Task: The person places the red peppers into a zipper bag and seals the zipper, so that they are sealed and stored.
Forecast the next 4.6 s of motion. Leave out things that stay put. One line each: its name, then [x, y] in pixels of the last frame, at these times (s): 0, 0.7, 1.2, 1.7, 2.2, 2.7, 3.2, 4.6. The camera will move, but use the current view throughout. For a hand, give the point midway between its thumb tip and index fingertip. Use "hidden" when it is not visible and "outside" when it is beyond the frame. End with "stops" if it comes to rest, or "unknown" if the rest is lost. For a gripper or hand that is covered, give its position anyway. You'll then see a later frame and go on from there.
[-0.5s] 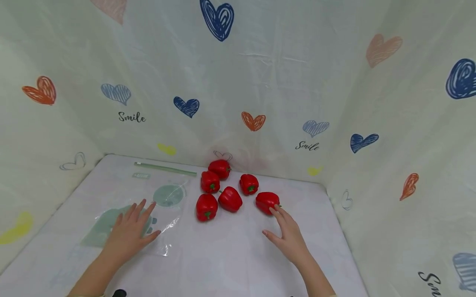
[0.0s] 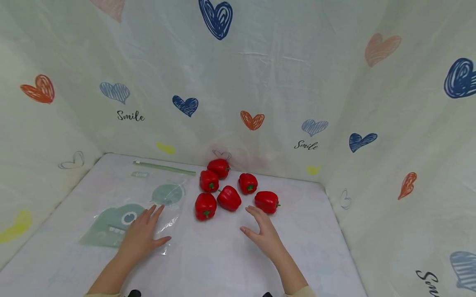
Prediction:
clear zipper bag with green print: [138, 209] [138, 209] [138, 208] [137, 209] [134, 209] [129, 211] stops
left hand: [161, 224] [170, 235] [167, 237] [157, 241] [141, 247] [134, 242] [159, 222] [187, 199]
right hand: [241, 220] [213, 231] [206, 235] [202, 237] [201, 238] [201, 238] [201, 233] [202, 228]

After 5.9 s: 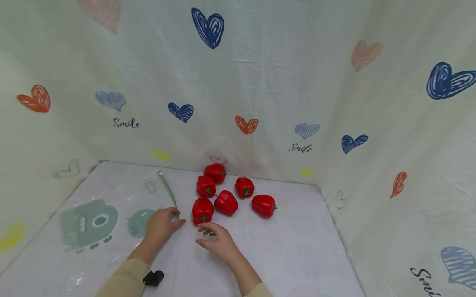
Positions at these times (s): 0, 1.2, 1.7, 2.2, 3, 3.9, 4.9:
clear zipper bag with green print: [119, 221] [126, 220] [140, 221] [152, 222] [160, 222] [162, 218] [162, 216]
left hand: [177, 221] [168, 226] [169, 223] [173, 223] [169, 226] [157, 217] [158, 218]
right hand: [193, 235] [192, 230] [189, 216] [188, 202] [188, 208] [184, 208] [184, 211]

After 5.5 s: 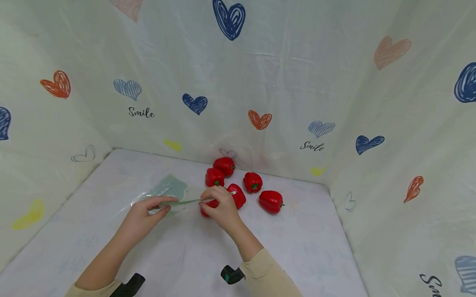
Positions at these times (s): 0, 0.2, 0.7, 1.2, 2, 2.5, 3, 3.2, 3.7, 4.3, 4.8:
clear zipper bag with green print: [174, 206] [174, 206] [174, 207] [174, 207] [175, 204] [175, 202] [176, 200] [176, 199] [176, 192] [171, 191] [172, 189]
left hand: [170, 206] [171, 207] [174, 212] [175, 218] [173, 213] [165, 208] [163, 207] [163, 205] [163, 201] [156, 200] [154, 199]
right hand: [197, 203] [195, 205] [190, 208] [186, 212] [179, 214] [182, 209] [183, 205] [183, 204] [182, 197] [203, 193] [212, 201]

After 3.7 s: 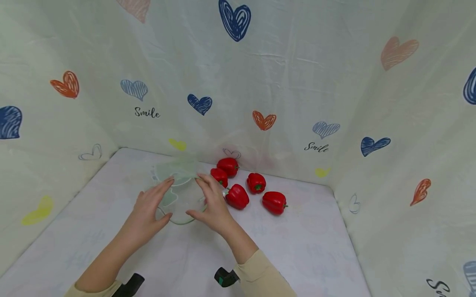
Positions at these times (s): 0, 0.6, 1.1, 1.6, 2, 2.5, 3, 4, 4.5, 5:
left hand: [168, 200] [160, 199] [159, 198] [158, 200] [158, 200] [158, 200] [158, 200] [159, 202] [160, 203] [166, 204]
right hand: [186, 196] [207, 193] [216, 201] [215, 207] [212, 206] [211, 204] [213, 204] [219, 208] [220, 212] [214, 213]

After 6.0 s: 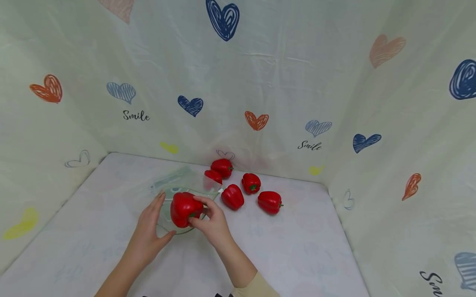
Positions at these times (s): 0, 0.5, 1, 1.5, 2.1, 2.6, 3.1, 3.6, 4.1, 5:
red bell pepper: [186, 210] [181, 212] [175, 200] [171, 196] stops
right hand: [187, 210] [180, 212] [180, 211] [192, 211] [219, 205] [227, 203] [228, 202] [227, 201] [226, 200] [227, 207]

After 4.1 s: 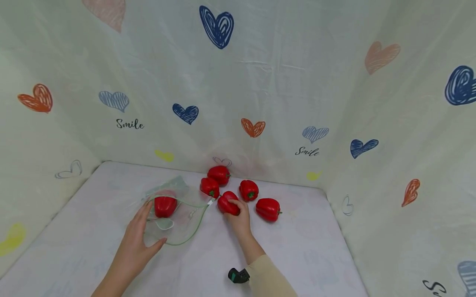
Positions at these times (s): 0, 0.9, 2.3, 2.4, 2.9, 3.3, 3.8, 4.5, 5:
red bell pepper: [229, 204] [226, 211] [223, 224] [221, 225] [207, 228] [194, 229] [184, 224] [183, 221] [176, 214]
left hand: [154, 223] [153, 222] [156, 223] [156, 223] [157, 224] [161, 226] stops
right hand: [224, 208] [224, 215] [222, 229] [220, 229] [206, 233] [193, 234] [181, 230] [178, 224] [182, 221]

